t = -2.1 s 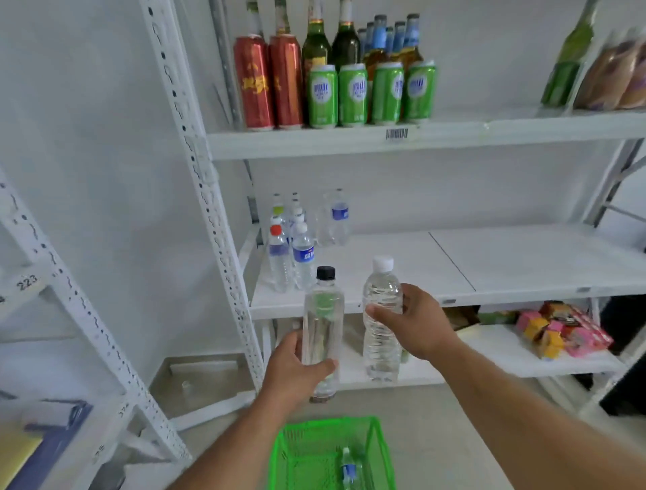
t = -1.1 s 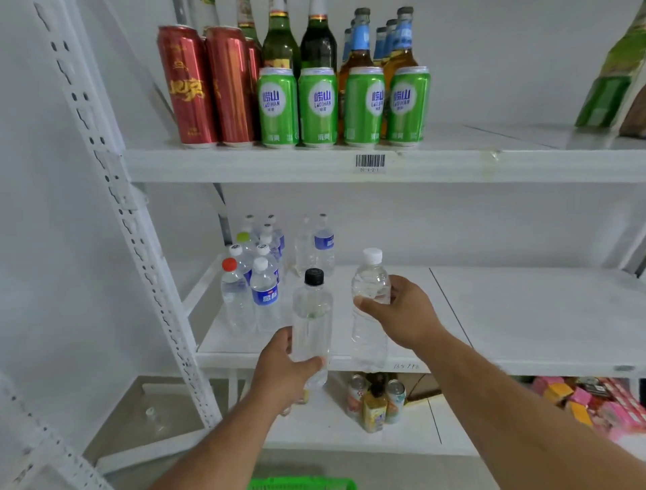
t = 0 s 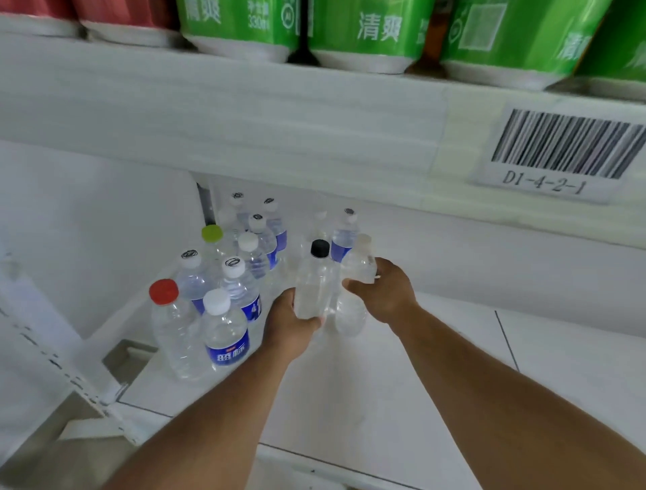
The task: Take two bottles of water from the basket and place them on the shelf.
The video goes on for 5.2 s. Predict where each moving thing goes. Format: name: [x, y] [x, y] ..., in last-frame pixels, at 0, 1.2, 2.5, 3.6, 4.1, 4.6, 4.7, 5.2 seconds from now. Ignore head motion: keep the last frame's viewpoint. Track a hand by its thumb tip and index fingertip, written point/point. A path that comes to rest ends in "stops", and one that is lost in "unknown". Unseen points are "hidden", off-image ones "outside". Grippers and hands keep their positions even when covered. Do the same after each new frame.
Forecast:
clear bottle with black cap: [315, 284] [315, 265] stops
clear ribbed bottle with white cap: [354, 285] [347, 273] stops
left hand: [324, 320]/[311, 296] [320, 313]/[293, 283] outside outside outside outside outside outside
right hand: [345, 280]/[357, 269] [340, 295]/[370, 279] outside outside outside outside outside outside

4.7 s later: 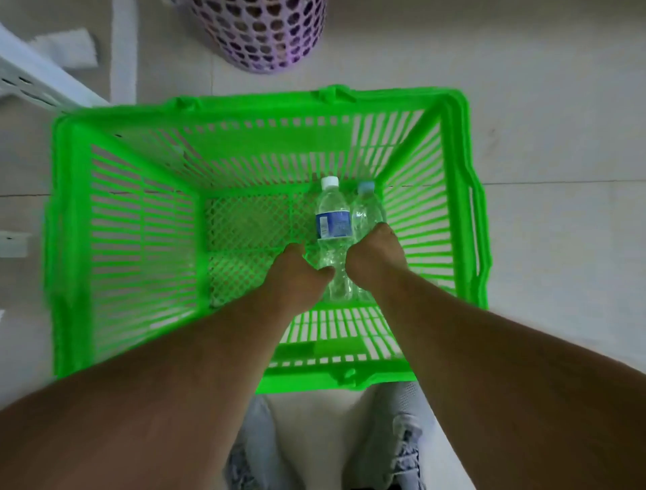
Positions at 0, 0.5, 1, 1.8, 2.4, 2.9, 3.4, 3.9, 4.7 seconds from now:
small bottle with blue label: [334, 236] [302, 240] [292, 244] hidden hidden hidden hidden hidden hidden
clear bottle with blue cap: [367, 220] [338, 246] [331, 246] hidden hidden hidden hidden hidden hidden
left hand: [334, 268]/[299, 247] [323, 260]/[288, 248] [310, 268]/[298, 266] unknown
right hand: [358, 256]/[371, 240] [340, 210]/[352, 227] [313, 221]/[336, 228] unknown

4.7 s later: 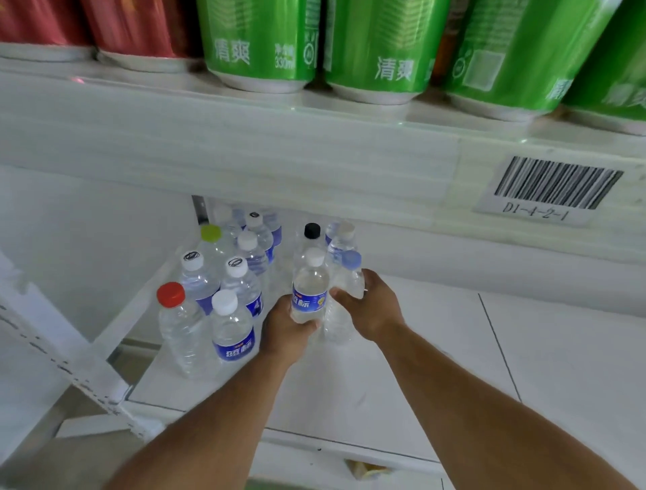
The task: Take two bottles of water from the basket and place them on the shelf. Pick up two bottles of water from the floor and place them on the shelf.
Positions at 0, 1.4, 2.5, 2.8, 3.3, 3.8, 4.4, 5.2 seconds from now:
left hand: [319, 323]/[304, 301] [314, 386]/[310, 341] outside outside outside outside outside outside
right hand: [333, 287]/[349, 275] [341, 367]/[361, 344] outside unknown

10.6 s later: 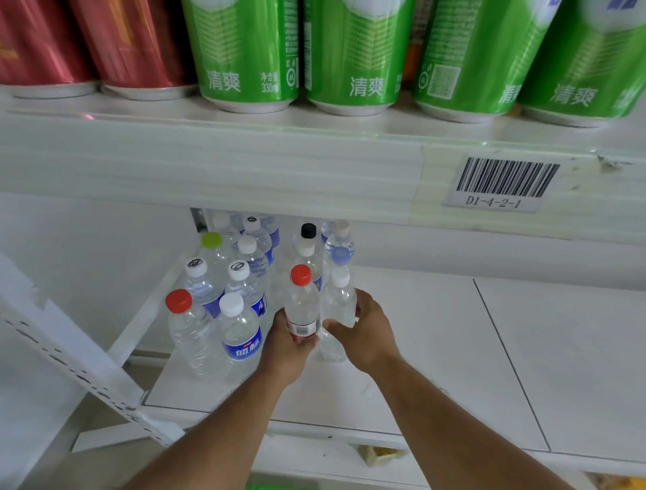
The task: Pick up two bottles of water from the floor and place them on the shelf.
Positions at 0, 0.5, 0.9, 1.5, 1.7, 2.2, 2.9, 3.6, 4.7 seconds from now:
left hand: [323, 335]/[301, 308] [316, 372]/[297, 332] [325, 438]/[328, 378] outside outside outside outside outside outside
right hand: [326, 323]/[340, 296] [329, 342]/[349, 317] [367, 452]/[403, 403] outside outside unknown

